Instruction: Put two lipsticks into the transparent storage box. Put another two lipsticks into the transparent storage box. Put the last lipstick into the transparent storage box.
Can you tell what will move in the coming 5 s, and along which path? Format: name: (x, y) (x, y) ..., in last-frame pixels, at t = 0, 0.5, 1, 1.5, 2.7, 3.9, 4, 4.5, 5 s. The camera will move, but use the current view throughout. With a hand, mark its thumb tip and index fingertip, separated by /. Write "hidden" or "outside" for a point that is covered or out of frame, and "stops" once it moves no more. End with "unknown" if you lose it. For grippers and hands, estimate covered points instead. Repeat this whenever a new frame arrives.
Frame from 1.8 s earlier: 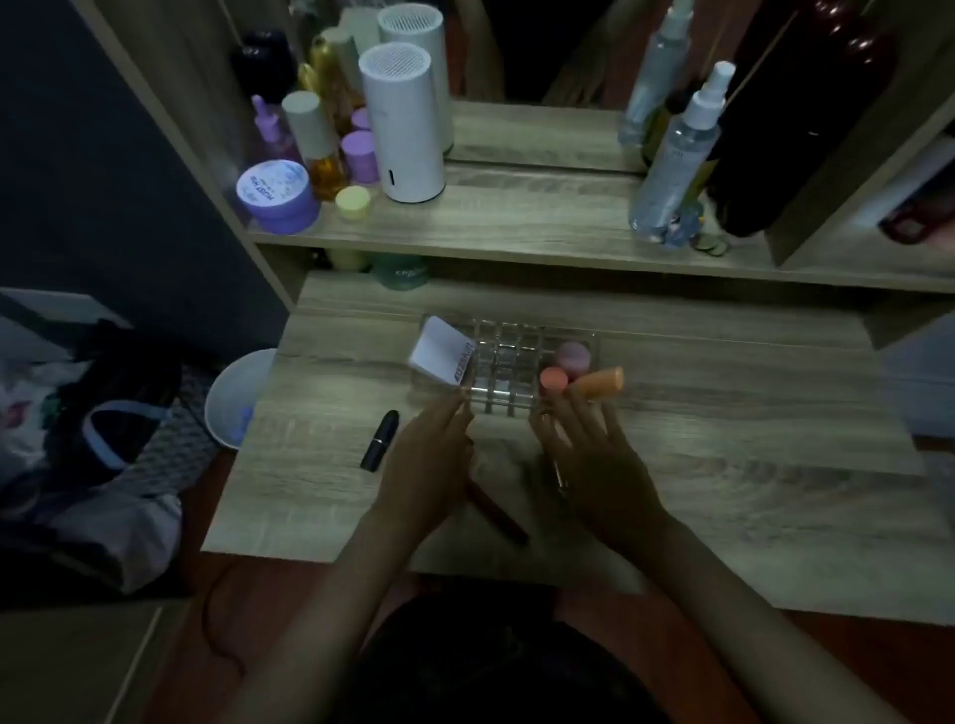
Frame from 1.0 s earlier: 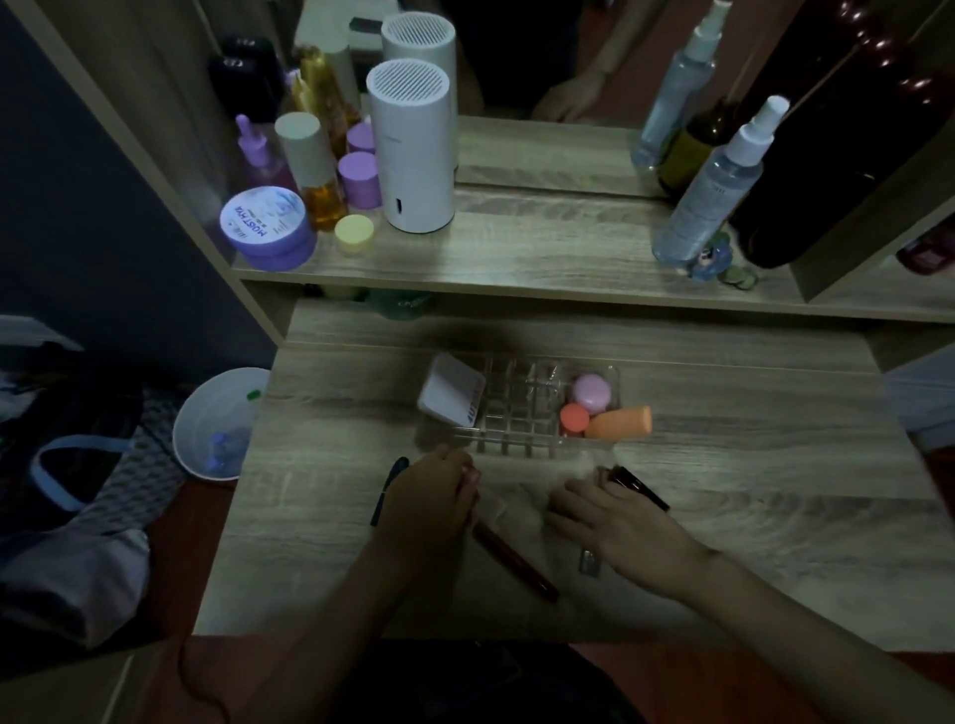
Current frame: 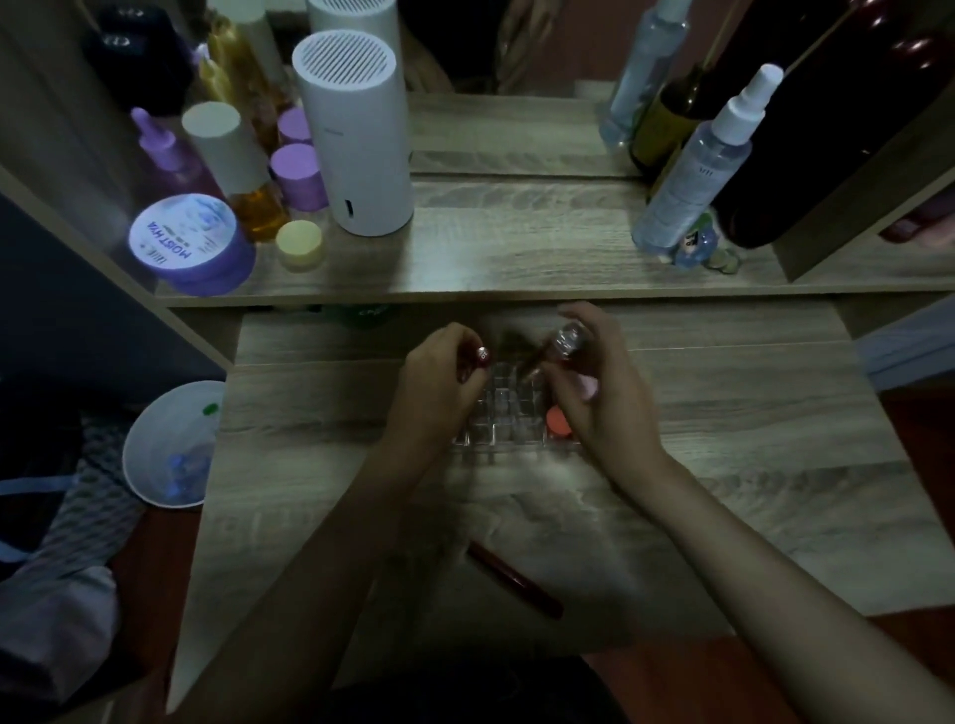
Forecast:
slim lipstick with silver cap: (555, 349) (525, 346) (517, 363) (511, 357) stops
black bullet-shaped lipstick: (375, 531) (375, 531) (375, 531) (375, 514) (466, 380) (476, 400) stops
black rectangular lipstick: (638, 493) (638, 493) (638, 493) (638, 493) (583, 436) (510, 396) stops
long reddish-brown lipstick: (516, 579) (516, 579) (516, 579) (516, 579) (516, 579) (516, 579) (516, 579) (495, 566) (577, 413)
left hand: (482, 367)/(480, 350) (479, 367)/(470, 348) (429, 402)/(418, 362) (392, 520)/(368, 474) (472, 394)/(472, 363) (470, 413)/(483, 389) (473, 414)/(485, 388) (486, 407)/(482, 380) (526, 428)/(534, 399)
right hand: (549, 368)/(560, 314) (525, 360)/(524, 312) (513, 385)/(514, 343) (514, 597)/(501, 530) (580, 453)/(585, 422) (521, 431)/(515, 392) (514, 464)/(511, 440) (507, 576)/(500, 542) (584, 404)/(590, 383)

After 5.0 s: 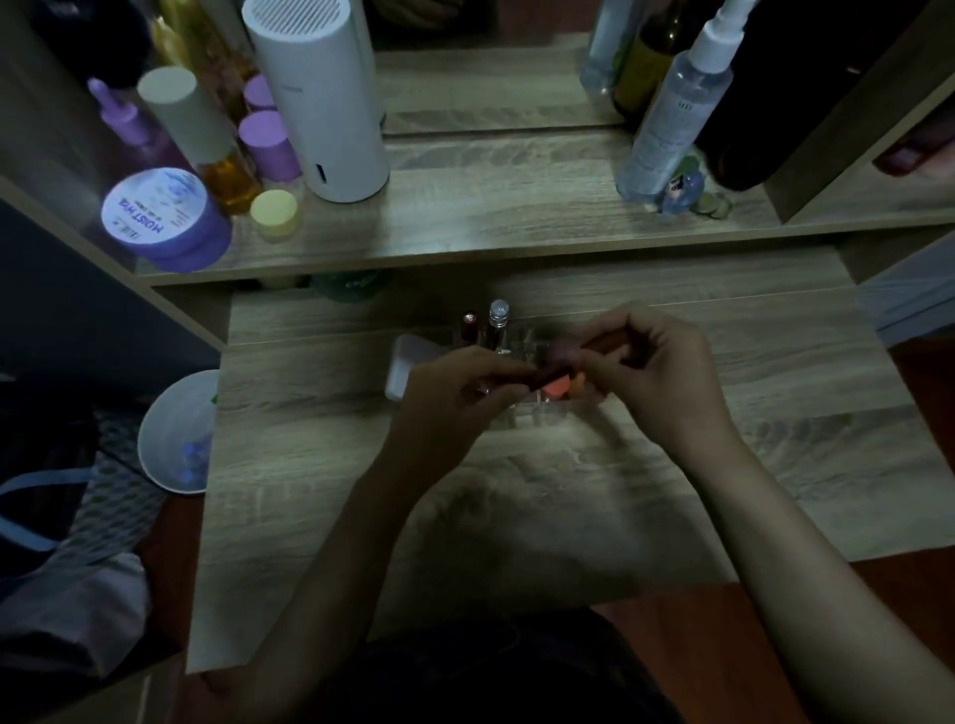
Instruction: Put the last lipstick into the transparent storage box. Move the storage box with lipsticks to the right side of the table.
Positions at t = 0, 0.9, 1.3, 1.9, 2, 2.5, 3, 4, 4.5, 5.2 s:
long reddish-brown lipstick: (564, 369) (542, 315) (538, 317) (534, 318) (534, 317) (528, 326) stops
left hand: (514, 386)/(521, 358) (458, 351)/(450, 314) (473, 345)/(458, 303) (504, 310)/(499, 284) (503, 311)/(499, 282) (475, 334)/(461, 272) (469, 333)/(471, 311) (461, 373)/(458, 342) (473, 366)/(465, 342) (358, 378)/(363, 364)
right hand: (569, 357)/(574, 336) (542, 307)/(555, 284) (531, 326)/(534, 298) (529, 319)/(527, 300) (528, 320)/(524, 301) (532, 313)/(541, 270) (499, 367)/(504, 356) (573, 333)/(570, 320) (648, 330)/(646, 318) (672, 343)/(621, 352)

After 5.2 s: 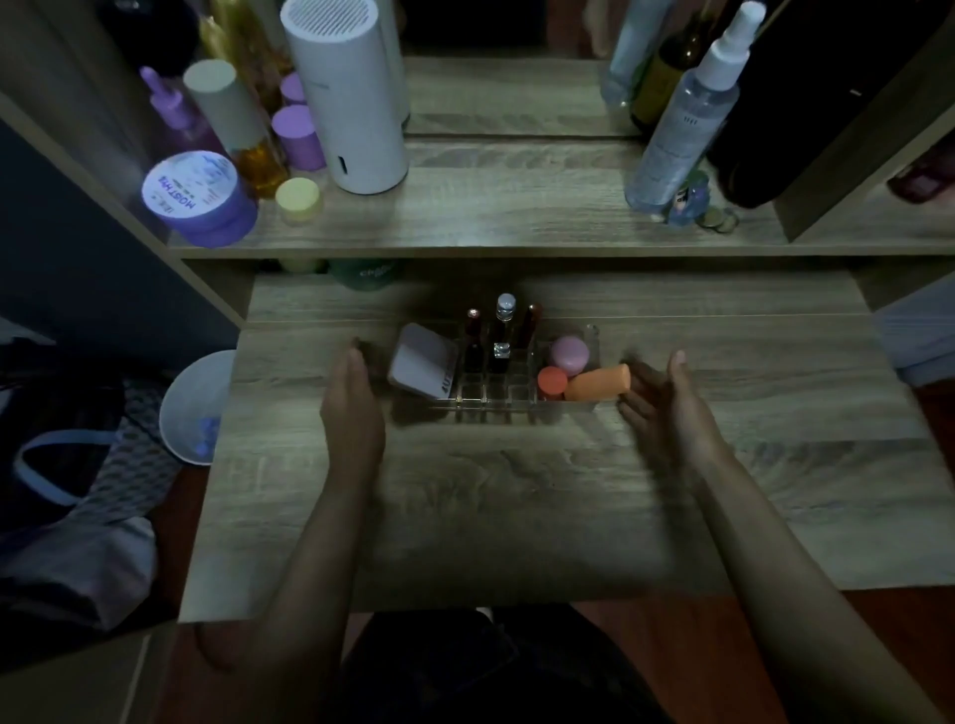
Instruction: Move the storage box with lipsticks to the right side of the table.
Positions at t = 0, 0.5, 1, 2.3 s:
left hand: (362, 361)/(369, 349) (334, 373)/(384, 378) (340, 371)/(396, 376) (676, 364)/(693, 374)
right hand: (671, 352)/(622, 359) (658, 363)/(597, 372) (667, 361)/(602, 370) outside/(903, 370)

